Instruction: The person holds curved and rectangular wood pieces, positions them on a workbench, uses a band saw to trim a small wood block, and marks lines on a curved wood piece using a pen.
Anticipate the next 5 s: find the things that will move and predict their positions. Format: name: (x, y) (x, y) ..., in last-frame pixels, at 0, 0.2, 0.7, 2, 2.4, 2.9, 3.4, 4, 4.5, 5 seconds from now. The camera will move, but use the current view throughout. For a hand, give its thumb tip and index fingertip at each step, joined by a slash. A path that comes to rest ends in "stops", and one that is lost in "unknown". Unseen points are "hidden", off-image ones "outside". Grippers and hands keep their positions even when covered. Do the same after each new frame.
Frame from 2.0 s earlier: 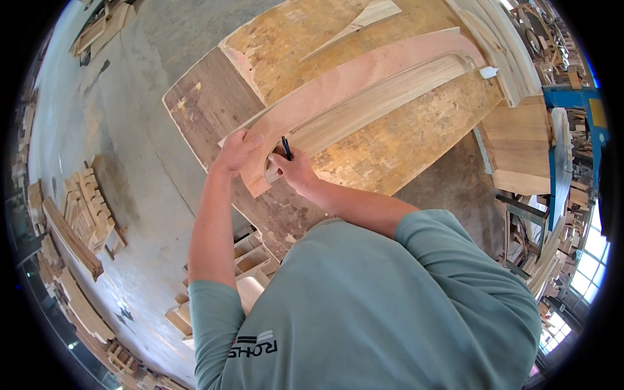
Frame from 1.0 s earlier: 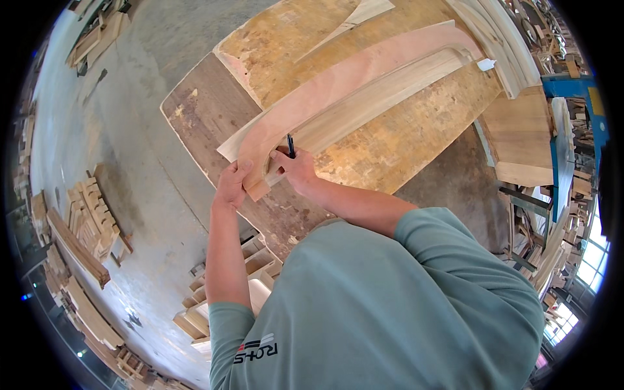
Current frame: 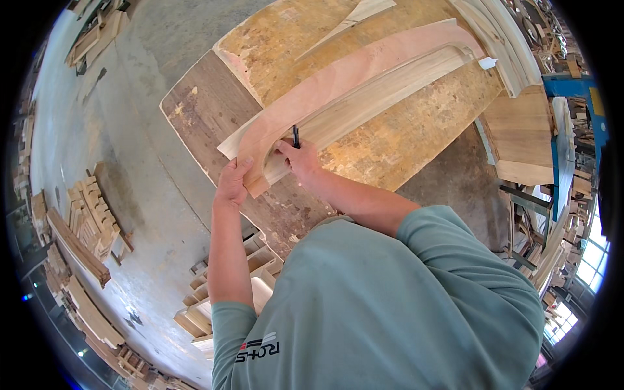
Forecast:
black pen: (296, 136) (306, 131) (304, 130) (294, 141) (316, 112) (284, 103) (282, 102) (281, 99) (290, 95) (303, 144)
left hand: (250, 158)/(253, 152) (250, 158)/(253, 152) (250, 158)/(252, 151) (253, 150)/(255, 147) (258, 147)/(256, 143) (259, 148)/(258, 142) (261, 144)/(259, 144) (260, 138)/(256, 137) stops
right hand: (279, 141)/(279, 143) (288, 135)/(288, 138) (288, 133)/(287, 138) (282, 148)/(284, 149) (307, 121)/(313, 117) (294, 122)/(284, 97) (293, 123)/(285, 98) (291, 123)/(283, 96) (288, 109)/(291, 95) (295, 146)/(296, 143)

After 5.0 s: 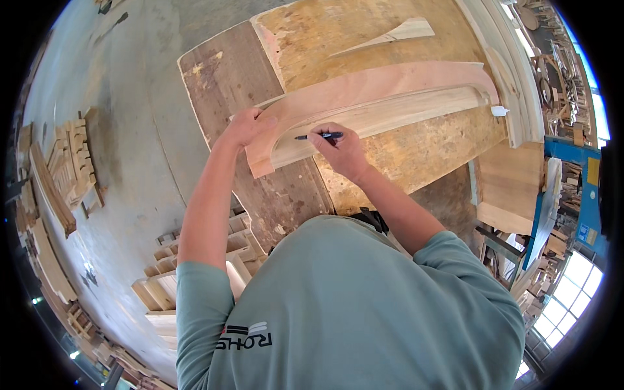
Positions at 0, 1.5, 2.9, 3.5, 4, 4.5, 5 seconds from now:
black pen: (320, 136) (289, 154) (328, 127) (337, 164) (311, 190) stops
left hand: (275, 122)/(269, 120) (278, 120)/(270, 118) (278, 121)/(270, 118) (277, 122)/(270, 120) (275, 121)/(266, 123) (273, 122)/(266, 126) (264, 115)/(261, 122)
right hand: (313, 137)/(312, 134) (287, 156)/(286, 151) (323, 126)/(325, 122) (334, 163)/(346, 162) (298, 157)/(303, 153) (281, 157)/(285, 146) (282, 155)/(290, 135)

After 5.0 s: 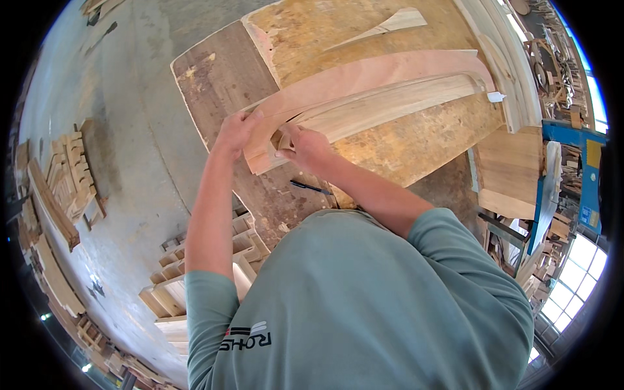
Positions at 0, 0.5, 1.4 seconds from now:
long curved pinkish wood template: (355, 76) (353, 74) (386, 80)
small curved wood block: (281, 141) (284, 132) (393, 191)
left hand: (260, 114)/(258, 121) (253, 116)/(249, 118) (367, 184)/(364, 179)
right hand: (281, 153)/(287, 132) (300, 135)/(299, 122) (399, 198)/(404, 192)

